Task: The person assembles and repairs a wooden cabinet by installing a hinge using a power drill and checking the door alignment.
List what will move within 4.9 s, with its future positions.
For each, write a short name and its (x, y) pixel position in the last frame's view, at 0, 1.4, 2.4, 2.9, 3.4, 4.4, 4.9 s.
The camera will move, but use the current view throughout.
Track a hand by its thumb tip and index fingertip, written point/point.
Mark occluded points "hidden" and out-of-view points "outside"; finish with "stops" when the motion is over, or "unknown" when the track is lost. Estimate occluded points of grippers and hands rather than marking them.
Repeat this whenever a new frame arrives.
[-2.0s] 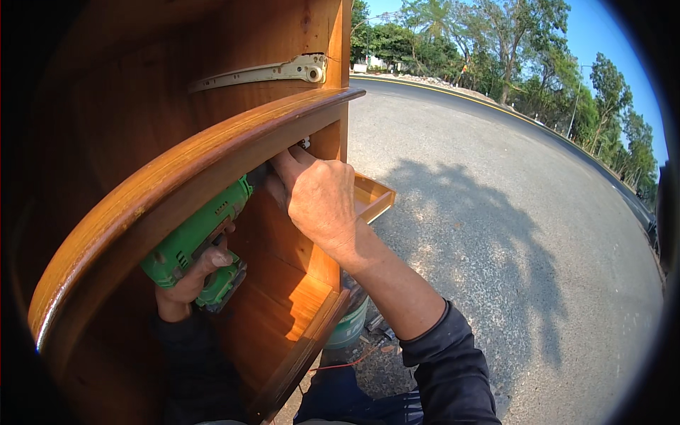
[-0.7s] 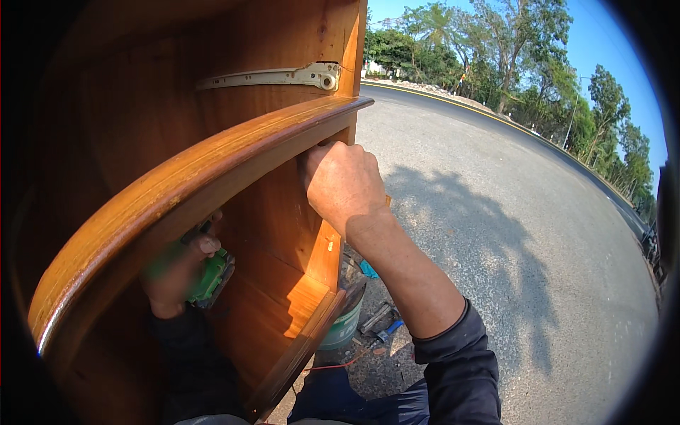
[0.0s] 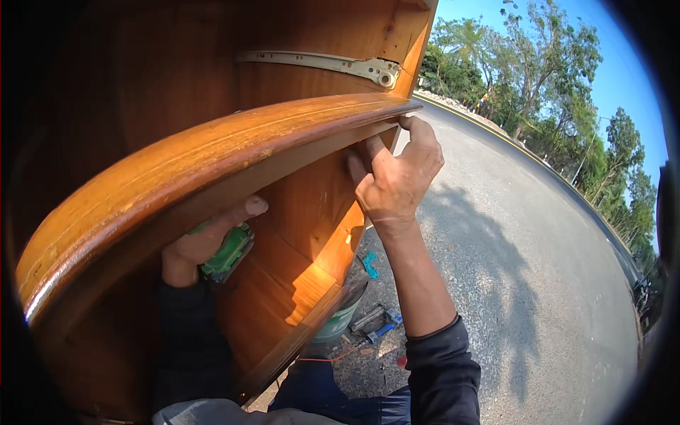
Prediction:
green cordless drill: (220, 242) (232, 212) (228, 216) (230, 212) (222, 225) hidden hidden
left hand: (248, 204)/(243, 163) (270, 218)/(264, 178) (274, 220)/(265, 175) (272, 220)/(267, 179) (267, 219)/(262, 175) (345, 207)/(343, 183) unknown
right hand: (368, 157)/(371, 131) (347, 141)/(354, 115) (348, 132)/(391, 115) (351, 144)/(372, 124) (353, 166)/(352, 140) unknown

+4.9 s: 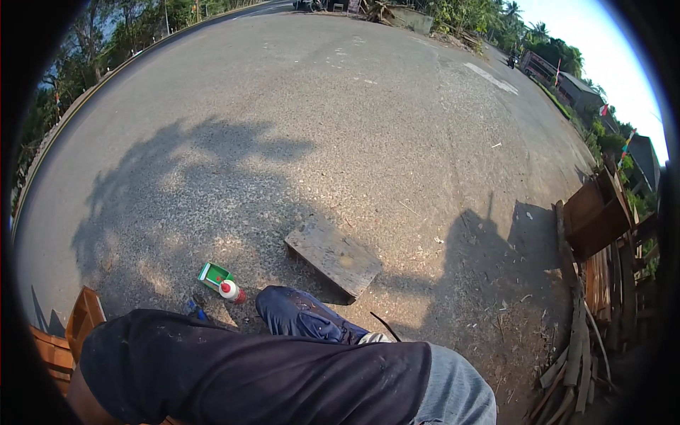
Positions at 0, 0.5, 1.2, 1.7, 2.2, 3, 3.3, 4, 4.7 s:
green cordless drill: hidden hidden hidden hidden hidden hidden (163, 354) (280, 294) (294, 328)

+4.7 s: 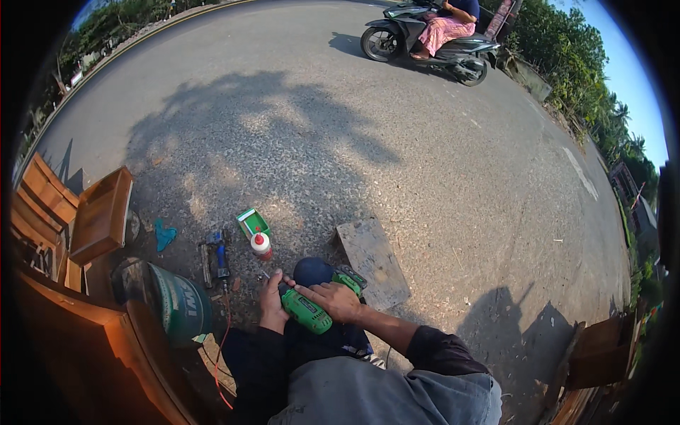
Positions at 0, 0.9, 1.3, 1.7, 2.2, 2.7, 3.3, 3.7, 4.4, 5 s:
green cordless drill: (306, 310) (349, 334) (356, 332) (361, 328) (371, 329) (375, 265) (366, 272) stops
left hand: (280, 271)/(282, 275) (227, 315)/(225, 316) (239, 321)/(235, 319) (226, 334)/(223, 331) (300, 310)/(300, 301) (273, 305)/(270, 305) (259, 289)/(257, 289) (277, 286)/(278, 280) (251, 290)/(249, 288) (252, 245)/(246, 246)
right hand: (317, 305)/(298, 285) (358, 322)/(343, 312) (365, 321)/(353, 310) (366, 319)/(360, 304) (376, 322)/(369, 306) (378, 271)/(382, 251) (377, 281)/(375, 254) (287, 285)/(282, 269) (269, 214)/(267, 213) (261, 236)/(260, 237)

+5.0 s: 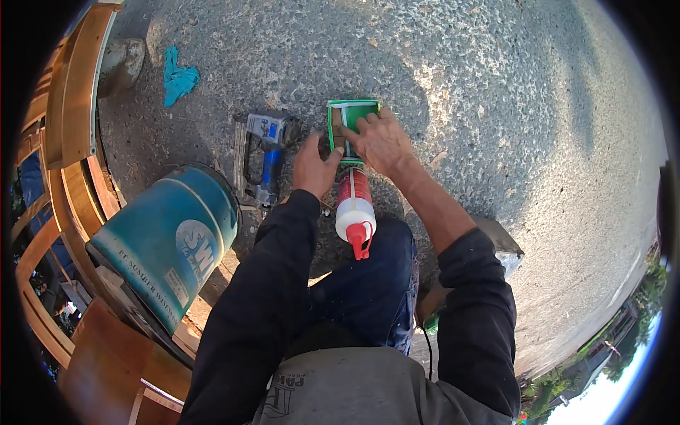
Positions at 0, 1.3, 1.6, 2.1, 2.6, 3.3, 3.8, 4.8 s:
green cordless drill: (430, 322) (430, 322) (430, 322) (430, 322) (430, 322) (430, 322) (452, 295) (335, 419)
small green cardboard box: (353, 130) (368, 116) (364, 113) (362, 107) (350, 113) (353, 119) stops
small metal screw: hidden hidden hidden hidden hidden (378, 337) (343, 361) outside
left hand: (333, 147)/(321, 138) (345, 114)/(337, 111) (331, 120)/(334, 110) (320, 119)/(322, 104) (320, 118)/(317, 102) (374, 333)/(379, 326) (341, 361)/(345, 360) outside
right hand: (358, 142)/(355, 138) (390, 133)/(382, 128) (373, 131)/(370, 122) (335, 116)/(337, 115) (349, 115)/(351, 109) (378, 344)/(391, 348) (457, 309)/(476, 298) (339, 419)/outside

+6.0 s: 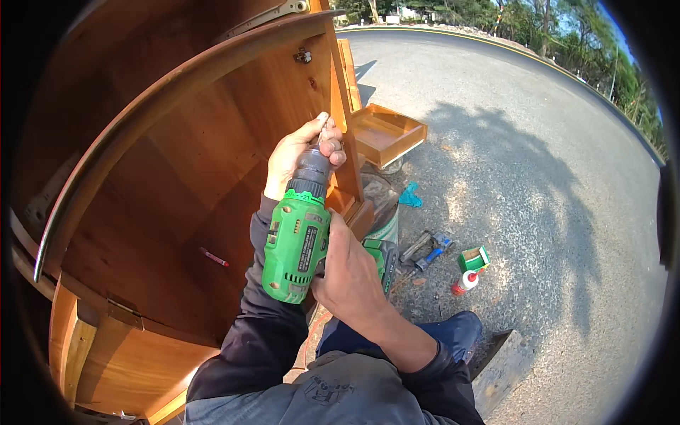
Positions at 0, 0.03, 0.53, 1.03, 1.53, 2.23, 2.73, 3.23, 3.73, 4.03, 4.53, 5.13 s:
green cordless drill: (297, 239) (288, 235) (232, 161) (226, 125) (217, 121) (227, 123) (233, 121) (227, 114) stops
small metal screw: (324, 122) (318, 120) (296, 60) (292, 55) (287, 57) (295, 57) stops
left hand: (322, 118)/(329, 128) (312, 108)/(318, 118) (280, 56)/(293, 63) (289, 46)/(292, 52) (249, 70)/(256, 69) (241, 93)/(247, 82) (244, 91)/(251, 75) (246, 85)/(251, 65) (208, 119)/(200, 91) (205, 111)/(197, 94) (206, 112)/(197, 94) (202, 103)/(194, 89)
right hand: (318, 271)/(340, 217) (305, 267)/(329, 206) (257, 212)/(281, 143) (231, 178)/(274, 124) (221, 174)/(266, 119) (228, 176)/(269, 124) (227, 171)/(272, 121) (223, 168)/(266, 120) (229, 162)/(265, 121) (226, 164)/(261, 127) (229, 163)/(263, 127) (230, 162)/(259, 132)

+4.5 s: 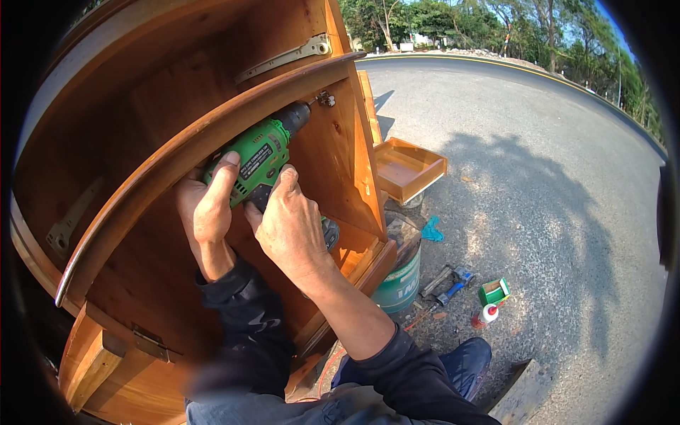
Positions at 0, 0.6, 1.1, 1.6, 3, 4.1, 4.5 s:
green cordless drill: (253, 159) (255, 160) (261, 158) (235, 172) (234, 172) (241, 173) (241, 172)
left hand: (232, 157)/(222, 137) (228, 149)/(219, 132) (229, 139)/(222, 135) (233, 179)/(210, 151) (212, 167)/(227, 149) (213, 161)/(239, 154) (213, 162)/(239, 154)
right hand: (254, 207)/(288, 172) (255, 206)/(284, 177) (261, 202)/(288, 178) (248, 208)/(282, 157) (294, 115)/(277, 106) (302, 111)/(291, 98) (302, 113)/(292, 99)

